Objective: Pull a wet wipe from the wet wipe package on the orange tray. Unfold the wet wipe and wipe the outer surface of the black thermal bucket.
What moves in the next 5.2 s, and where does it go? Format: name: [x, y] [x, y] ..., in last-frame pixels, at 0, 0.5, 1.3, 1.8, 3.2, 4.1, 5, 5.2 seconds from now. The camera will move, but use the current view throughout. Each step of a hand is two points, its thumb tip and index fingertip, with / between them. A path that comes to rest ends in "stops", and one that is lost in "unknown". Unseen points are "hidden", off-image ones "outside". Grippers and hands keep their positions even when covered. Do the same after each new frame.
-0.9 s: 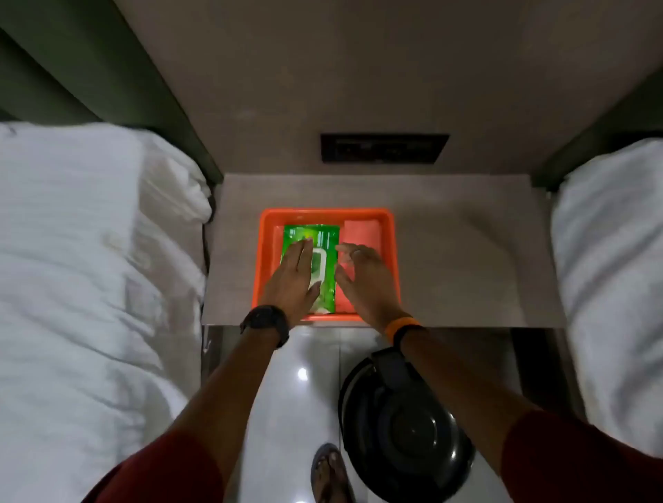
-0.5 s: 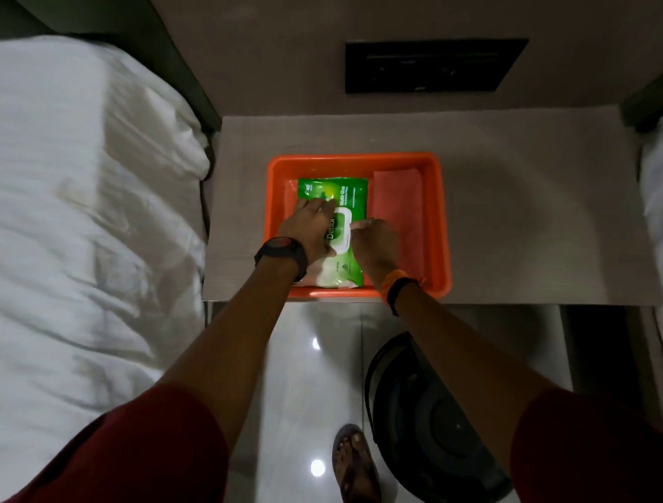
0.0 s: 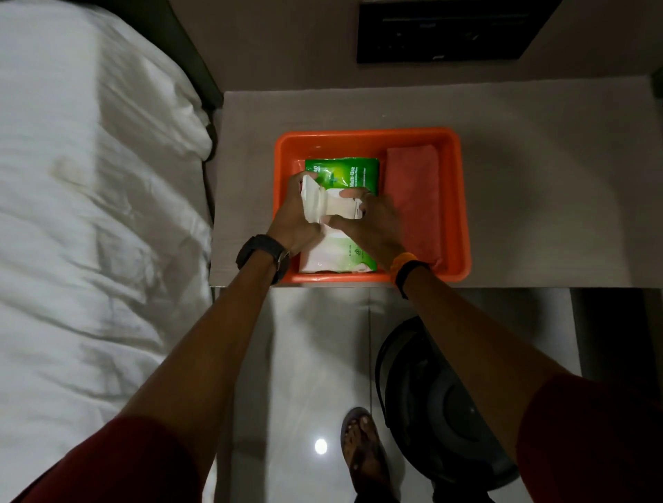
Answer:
white wet wipe: [343, 205] [342, 206] [440, 270] [495, 352] [569, 359] [501, 379] [480, 403] [523, 346]
black lidded pedal bucket: [451, 404] [451, 404] [451, 404] [451, 404] [451, 404] [456, 388] [449, 383] [444, 381]
left hand: [319, 231]/[312, 181] [324, 230]/[310, 174] [375, 238]/[376, 206] [493, 340]/[497, 336] [538, 333]/[550, 338] [475, 443]/[480, 409] [444, 396]/[450, 367] [449, 394]/[449, 364]
right hand: [322, 219]/[341, 201] [327, 203]/[333, 203] [461, 277]/[449, 263] [528, 358]/[509, 347] [604, 369]/[583, 360] [494, 405]/[486, 370] [489, 420]/[471, 386] [515, 352]/[506, 333]

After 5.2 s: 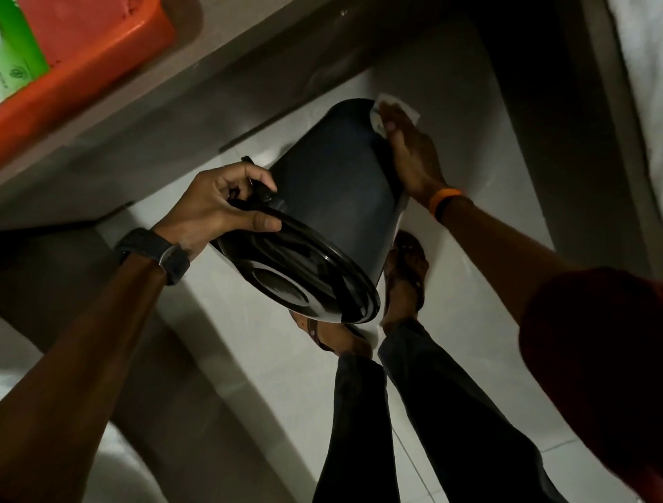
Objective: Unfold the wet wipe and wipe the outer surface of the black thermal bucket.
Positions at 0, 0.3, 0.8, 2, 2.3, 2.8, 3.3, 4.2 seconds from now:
white wet wipe: [394, 114] [303, 180] [326, 217] [371, 224] [419, 152] [405, 137] [432, 160] hidden
black lidded pedal bucket: [316, 211] [324, 209] [322, 243] [327, 215] [326, 222] [331, 226] [329, 217] [316, 198]
left hand: [279, 222]/[275, 185] [277, 224]/[274, 184] [248, 219]/[250, 197] [298, 140]/[282, 179] [277, 150]/[262, 181] [292, 148]/[271, 182] [272, 150]/[264, 180] [400, 262]/[402, 215]
right hand: [382, 127]/[372, 110] [317, 207]/[291, 188] [356, 223]/[329, 201] [364, 271]/[348, 227] [413, 163]/[417, 141] [401, 150]/[399, 134] [427, 167]/[428, 158] [398, 259]/[400, 257]

